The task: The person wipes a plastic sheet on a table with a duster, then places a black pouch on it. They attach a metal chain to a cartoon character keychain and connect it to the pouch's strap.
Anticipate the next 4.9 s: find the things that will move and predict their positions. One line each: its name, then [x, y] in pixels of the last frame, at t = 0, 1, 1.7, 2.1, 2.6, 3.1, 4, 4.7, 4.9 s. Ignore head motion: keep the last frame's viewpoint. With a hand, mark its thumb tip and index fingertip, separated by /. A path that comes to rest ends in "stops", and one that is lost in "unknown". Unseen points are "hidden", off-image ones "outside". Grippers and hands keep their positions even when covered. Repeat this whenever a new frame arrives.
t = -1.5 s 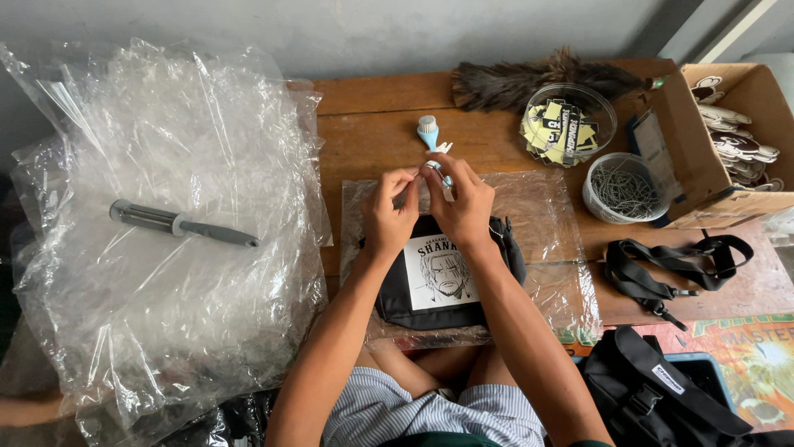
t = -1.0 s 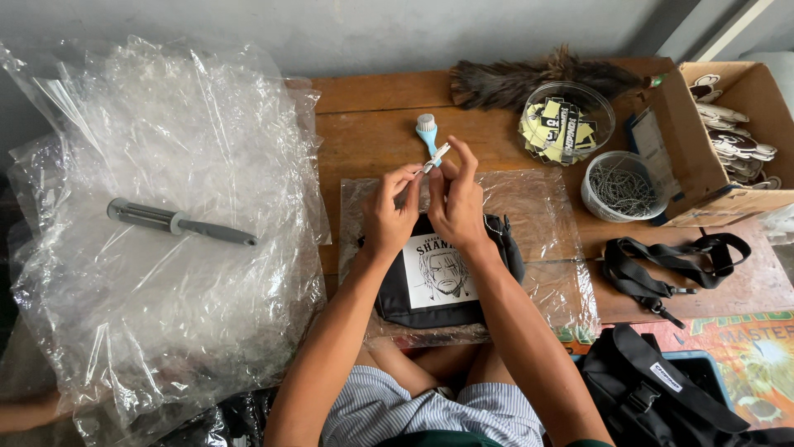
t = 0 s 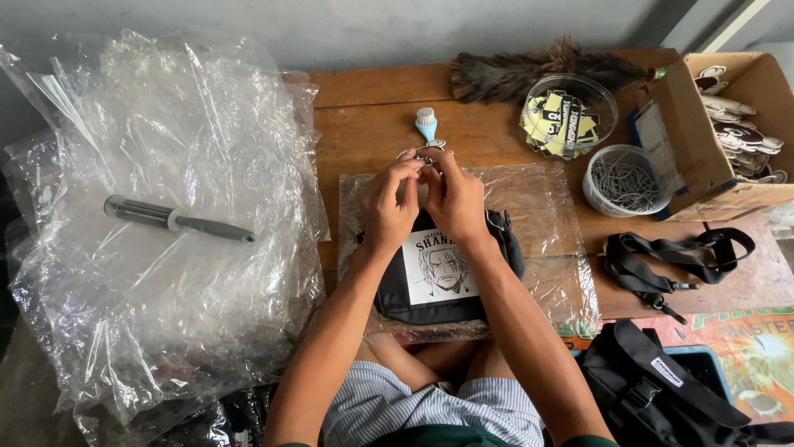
cartoon character keychain tag: [422, 153] [397, 158] [403, 159] [395, 159] [386, 158] [386, 164] hidden [396, 179] [393, 178]
thin metal chain: [418, 163] [413, 161] hidden hidden [412, 167] [418, 166] [428, 165] [449, 171] [447, 173]
left hand: [415, 165]/[417, 177] [382, 160]/[394, 154] [419, 178]/[421, 155] [410, 173]/[413, 164] [395, 167]/[400, 159] [403, 164]/[407, 161] [409, 167]/[411, 160] [440, 175]/[445, 168] [440, 172]/[444, 171]
right hand: [430, 170]/[422, 153] [423, 164]/[419, 161] [424, 169]/[419, 167] [425, 170]/[421, 167] [427, 165]/[423, 164] [434, 153]/[432, 151] [444, 166]/[442, 160] [463, 166]/[457, 148] [450, 180]/[455, 158]

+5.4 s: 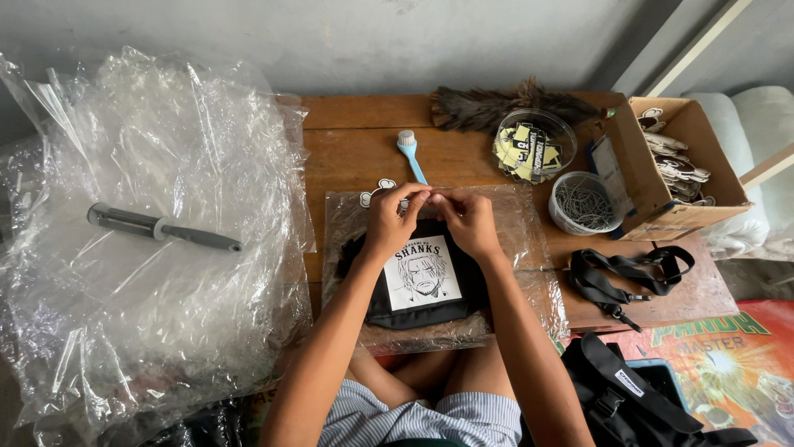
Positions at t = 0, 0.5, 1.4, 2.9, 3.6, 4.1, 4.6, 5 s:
left hand: [427, 190]/[434, 190] [434, 198]/[440, 191] [428, 194]/[432, 198] [428, 197]/[430, 199] [453, 230]/[426, 183] [445, 226]/[443, 221] [427, 214]/[436, 219] [429, 213]/[444, 209]
right hand: [433, 197]/[428, 190] [428, 204]/[424, 199] [443, 195]/[445, 176] [428, 202]/[431, 191] [530, 156]/[524, 163] [495, 222]/[486, 219] [484, 238]/[480, 239] [480, 226]/[477, 223]

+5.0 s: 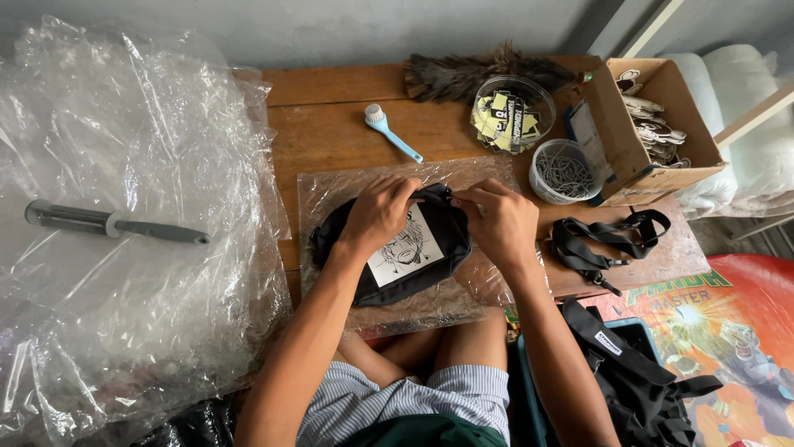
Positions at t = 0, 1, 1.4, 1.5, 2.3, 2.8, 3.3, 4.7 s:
left hand: [407, 190]/[423, 185] [439, 204]/[440, 196] [434, 202]/[431, 204] [434, 201]/[435, 201] stops
right hand: [460, 201]/[457, 198] [457, 230]/[451, 219] [443, 218]/[436, 201] [446, 210]/[445, 206] [451, 203]/[451, 198] stops

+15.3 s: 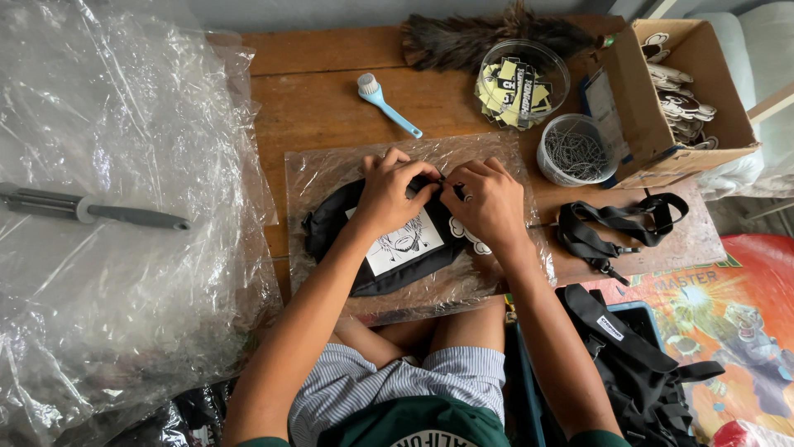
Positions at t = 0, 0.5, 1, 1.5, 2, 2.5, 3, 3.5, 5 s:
cartoon character keychain tag: [468, 233] [472, 232] [467, 231] [467, 233] [465, 233] [466, 234] [471, 233] [476, 222] [467, 217]
left hand: [435, 188]/[435, 177] [434, 185]/[436, 178] [431, 183]/[435, 177] [433, 182]/[437, 175] [433, 184]/[437, 176] [432, 182]/[436, 175] [429, 170]/[432, 163] [429, 173]/[429, 164] [434, 200]/[430, 193]
right hand: [446, 188]/[450, 185] [446, 187]/[448, 180] [447, 189]/[450, 186] [446, 185]/[449, 184] [447, 181]/[449, 184] [444, 184]/[446, 182] [436, 183]/[439, 176] [442, 173]/[442, 167] [437, 174]/[435, 174]

